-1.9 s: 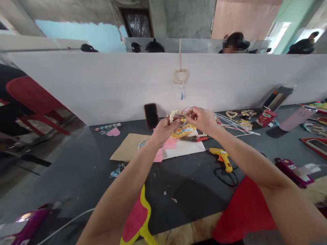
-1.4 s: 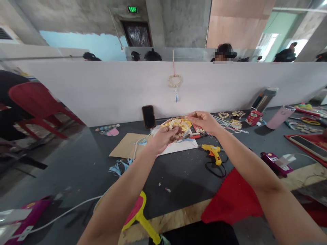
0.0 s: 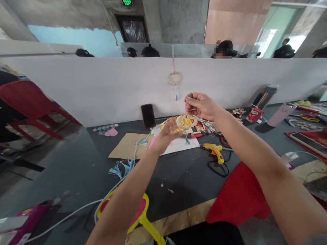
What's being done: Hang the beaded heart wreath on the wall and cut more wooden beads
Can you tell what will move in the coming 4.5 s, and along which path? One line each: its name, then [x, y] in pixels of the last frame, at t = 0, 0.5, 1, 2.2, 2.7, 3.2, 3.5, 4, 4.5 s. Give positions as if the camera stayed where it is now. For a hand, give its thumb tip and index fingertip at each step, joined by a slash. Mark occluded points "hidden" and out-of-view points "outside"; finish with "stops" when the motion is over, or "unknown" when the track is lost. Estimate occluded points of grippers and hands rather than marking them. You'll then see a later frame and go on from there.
beaded heart wreath with blue tassel: [185, 122] [182, 117] [184, 105] [175, 74] [174, 74] [174, 77] stops
left hand: [182, 131]/[178, 120] [187, 100]/[183, 98] [189, 87]/[185, 89] [171, 43]/[166, 45] unknown
right hand: [183, 98]/[187, 102] [178, 94]/[181, 97] [190, 90]/[186, 91] [175, 64]/[177, 70] [173, 68]/[175, 73] [172, 76]/[175, 82] [171, 80]/[175, 83] [171, 82]/[175, 83] [173, 83]/[176, 83]

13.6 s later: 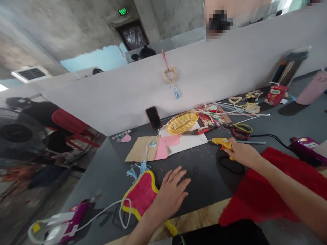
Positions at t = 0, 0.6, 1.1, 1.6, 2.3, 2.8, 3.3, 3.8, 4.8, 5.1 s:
yellow hot glue gun: [224, 144] [209, 133] [203, 140] [219, 131] [217, 139] stops
small white paper piece: hidden hidden hidden hidden hidden [161, 112] [188, 145] [199, 154] [213, 143] [214, 147]
left hand: [185, 191]/[191, 181] [202, 161]/[203, 154] [217, 158]/[214, 157] [204, 158]/[206, 152] [170, 122]/[168, 119] [155, 113]/[156, 114] [183, 145]/[179, 148] [197, 159]/[194, 162] [176, 163]/[179, 160] [177, 163]/[182, 161]
right hand: [226, 149]/[229, 144] [213, 143]/[217, 139] [208, 150]/[213, 147] [220, 139]/[226, 136] [220, 142]/[223, 141] [222, 139]/[222, 140] [213, 152]/[210, 141] [208, 170]/[201, 152] [215, 146]/[218, 152] [213, 148]/[211, 146]

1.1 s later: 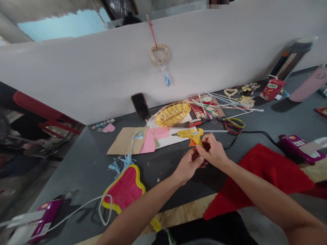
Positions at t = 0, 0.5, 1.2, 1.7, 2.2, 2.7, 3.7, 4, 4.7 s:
yellow hot glue gun: [193, 135] [211, 126] [208, 133] stops
small white paper piece: hidden hidden hidden [149, 100] [178, 140] [189, 150] [204, 138] [203, 141] [202, 148]
left hand: [206, 156]/[204, 153] [193, 155]/[196, 147] [159, 113]/[156, 109] [141, 101]/[142, 102] [170, 141]/[166, 143] [185, 157]/[182, 160] [161, 160]/[165, 157] [163, 160]/[168, 158] [164, 160]/[172, 160]
right hand: [198, 146]/[203, 143] [212, 134]/[218, 131] [211, 137]/[215, 136] [213, 134]/[214, 135] [203, 149]/[201, 137] [196, 168]/[190, 150] [205, 143]/[208, 148] [204, 145]/[202, 142] [203, 146]/[199, 142]

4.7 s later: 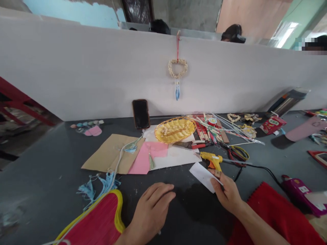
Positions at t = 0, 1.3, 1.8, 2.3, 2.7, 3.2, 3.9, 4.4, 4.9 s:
small white paper piece: [205, 177] [223, 169] stops
beaded heart wreath with green tassel: [234, 118] [234, 118] [231, 116] [237, 102] [191, 137] [183, 147] [188, 143] [188, 159] [194, 156]
right hand: [213, 179]/[208, 173] [233, 123]/[232, 126] [233, 118]/[233, 118] [243, 108]/[242, 110] [211, 151]/[209, 147] [197, 154]/[193, 146] [188, 160]/[185, 156] [201, 147]/[196, 141] [202, 143]/[200, 146]

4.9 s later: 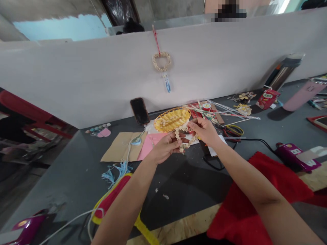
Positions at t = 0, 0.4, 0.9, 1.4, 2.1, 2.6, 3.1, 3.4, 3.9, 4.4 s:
beaded heart wreath with green tassel: [186, 136] [179, 132] [177, 133] [177, 132] [177, 134] [179, 128] [184, 125] [196, 115] [201, 112] [192, 69]
left hand: [183, 141]/[184, 137] [178, 135]/[177, 133] [171, 126]/[175, 128] [171, 125]/[172, 126] [172, 124]/[172, 126] [170, 123]/[172, 123] [180, 131]/[181, 134] [186, 144]/[186, 142] [169, 155]/[170, 151] [137, 168]/[144, 164]
right hand: [188, 122]/[189, 127] [191, 120]/[189, 122] [188, 124]/[186, 124] [186, 125]/[185, 125] [182, 129]/[183, 127] [187, 123]/[188, 122] [193, 118]/[193, 117] [202, 111]/[204, 110] [210, 107]/[211, 106] [198, 63]/[202, 62]

